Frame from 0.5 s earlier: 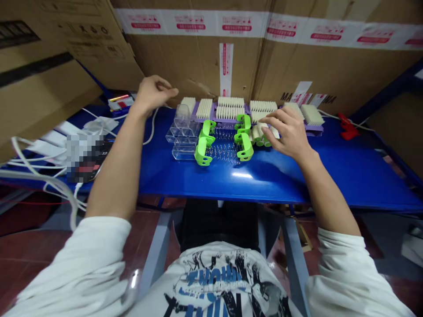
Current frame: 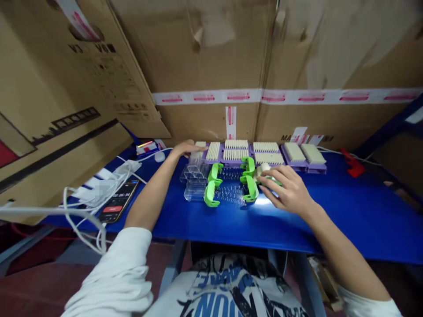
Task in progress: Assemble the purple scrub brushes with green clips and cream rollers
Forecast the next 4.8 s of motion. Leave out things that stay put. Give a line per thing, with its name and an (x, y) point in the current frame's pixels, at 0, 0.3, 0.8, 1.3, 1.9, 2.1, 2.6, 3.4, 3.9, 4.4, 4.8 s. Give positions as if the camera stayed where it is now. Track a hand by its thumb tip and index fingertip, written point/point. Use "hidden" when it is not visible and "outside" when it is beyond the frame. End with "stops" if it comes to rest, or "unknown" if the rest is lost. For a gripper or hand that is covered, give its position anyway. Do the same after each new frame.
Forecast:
purple scrub brush: (200, 147) (190, 150) (196, 126) (202, 137) (195, 137) (202, 145) (231, 160) (232, 168) (236, 171) (232, 170) (237, 174)
green clip with spring: (251, 187) (251, 187) (250, 188) (250, 187) (267, 169) (263, 171) (258, 177) (266, 180) (270, 185) (268, 181) (272, 184)
left hand: (212, 151)/(197, 150) (204, 147)/(192, 143) (195, 143)/(189, 122) (202, 154)/(197, 138) (192, 145)/(186, 127) (205, 159)/(190, 141) (231, 185)/(208, 146) (236, 194)/(210, 154) (243, 202)/(209, 156) (238, 199)/(203, 155) (244, 203)/(207, 160)
right hand: (261, 185)/(254, 182) (250, 196)/(244, 179) (246, 198)/(239, 179) (247, 197)/(240, 181) (264, 183)/(273, 155) (260, 180)/(265, 158) (256, 178)/(254, 154) (254, 183)/(256, 156) (255, 189)/(260, 158) (257, 191)/(257, 156) (253, 190)/(261, 168)

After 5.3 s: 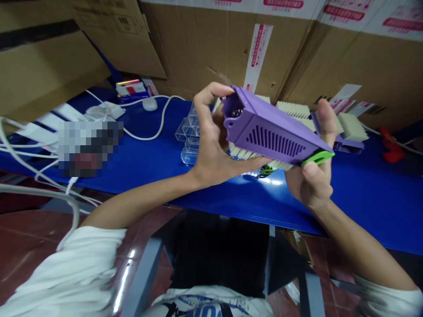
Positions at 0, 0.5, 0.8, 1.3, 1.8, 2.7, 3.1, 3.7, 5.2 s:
purple scrub brush: (271, 132) (238, 71) (216, 83) (251, 123) (267, 143) (263, 140) (265, 137) (271, 222) (279, 82)
green clip with spring: (317, 158) (290, 123) (201, 121) hidden hidden hidden hidden hidden hidden
cream roller: hidden (296, 141) (294, 139) (308, 130) (291, 145) (293, 135) (303, 121) (279, 185) hidden
left hand: (284, 169)/(237, 92) (243, 116)/(198, 33) (193, 46)/(220, 60) (255, 146)/(268, 91) (257, 152)/(288, 120) (266, 149)/(265, 119) (269, 154)/(272, 99) (288, 234)/(281, 196) (295, 139)/(300, 23)
right hand: (302, 166)/(324, 104) (327, 125)/(314, 108) (290, 147)/(290, 125) (300, 151)/(317, 100) (286, 154)/(291, 119) (296, 144)/(296, 117) (301, 131)/(312, 113) (262, 213)/(264, 184) outside

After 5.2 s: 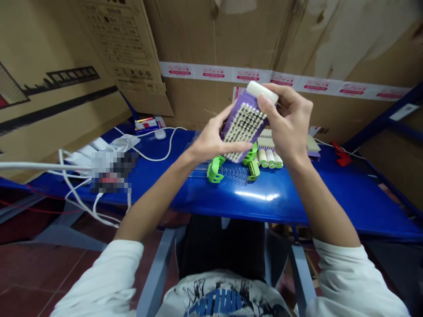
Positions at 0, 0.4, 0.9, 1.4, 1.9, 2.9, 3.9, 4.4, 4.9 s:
purple scrub brush: (243, 125) (228, 117) (212, 122) (191, 99) (198, 105) (215, 125) (217, 129) (216, 132) (219, 115)
cream roller: (262, 92) (241, 92) (229, 110) (193, 72) (203, 85) (228, 104) (232, 114) (229, 117) (255, 108)
clear plastic cap: (197, 167) (197, 167) (197, 167) (197, 167) (192, 174) (231, 101) (234, 110) (229, 113) (258, 108)
left hand: (253, 151)/(250, 100) (235, 140)/(225, 87) (220, 135)/(209, 101) (204, 119)/(161, 75) (209, 125)/(177, 84) (220, 149)/(214, 99) (222, 151)/(221, 110) (224, 150)/(221, 115) (179, 103)/(195, 90)
right hand: (254, 99)/(256, 91) (243, 84)/(239, 96) (230, 103)/(228, 97) (200, 143)/(210, 151) (191, 178)/(186, 176) (224, 109)/(227, 98) (233, 124)/(242, 110) (224, 125)/(225, 107) (233, 123)/(233, 106)

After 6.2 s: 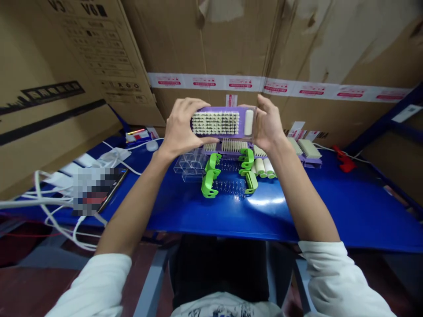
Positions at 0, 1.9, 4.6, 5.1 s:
purple scrub brush: (221, 122) (185, 139) (186, 143) (185, 144)
left hand: (222, 145)/(213, 105) (202, 146)/(189, 135) (197, 140)/(198, 136) (194, 145)/(201, 141)
right hand: (251, 94)/(243, 111) (268, 164)/(262, 171) (232, 210)/(222, 187) (234, 196)/(227, 183)

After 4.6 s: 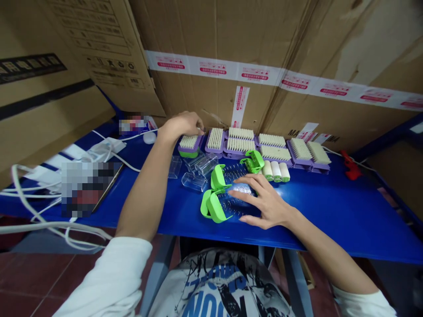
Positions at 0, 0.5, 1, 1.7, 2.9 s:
purple scrub brush: (190, 144) (189, 145) (194, 142) (200, 146) (200, 146)
green clip with spring: (189, 154) (188, 154) (191, 153) (198, 157) (198, 157)
green clip with spring: (217, 208) (217, 208) (217, 208) (217, 208) (237, 201)
left hand: (200, 136)/(201, 130) (197, 141)/(204, 136) (206, 144)/(190, 132) unknown
right hand: (238, 219)/(228, 193) (241, 204)/(233, 189) (238, 216)/(229, 193) (240, 214)/(235, 194) (278, 161)/(272, 162)

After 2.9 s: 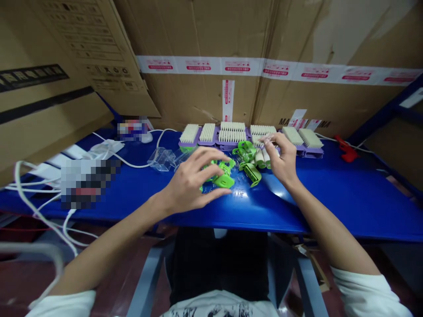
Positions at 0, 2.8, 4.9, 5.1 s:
purple scrub brush: (208, 134) (208, 135) (236, 134) (240, 135)
green clip with spring: (223, 180) (264, 154) (253, 169) (256, 166)
left hand: (231, 186)/(222, 180) (213, 127)/(210, 120) unknown
right hand: (263, 141)/(258, 145) (259, 140)/(264, 138) (246, 163)/(247, 124) (248, 164)/(250, 118)

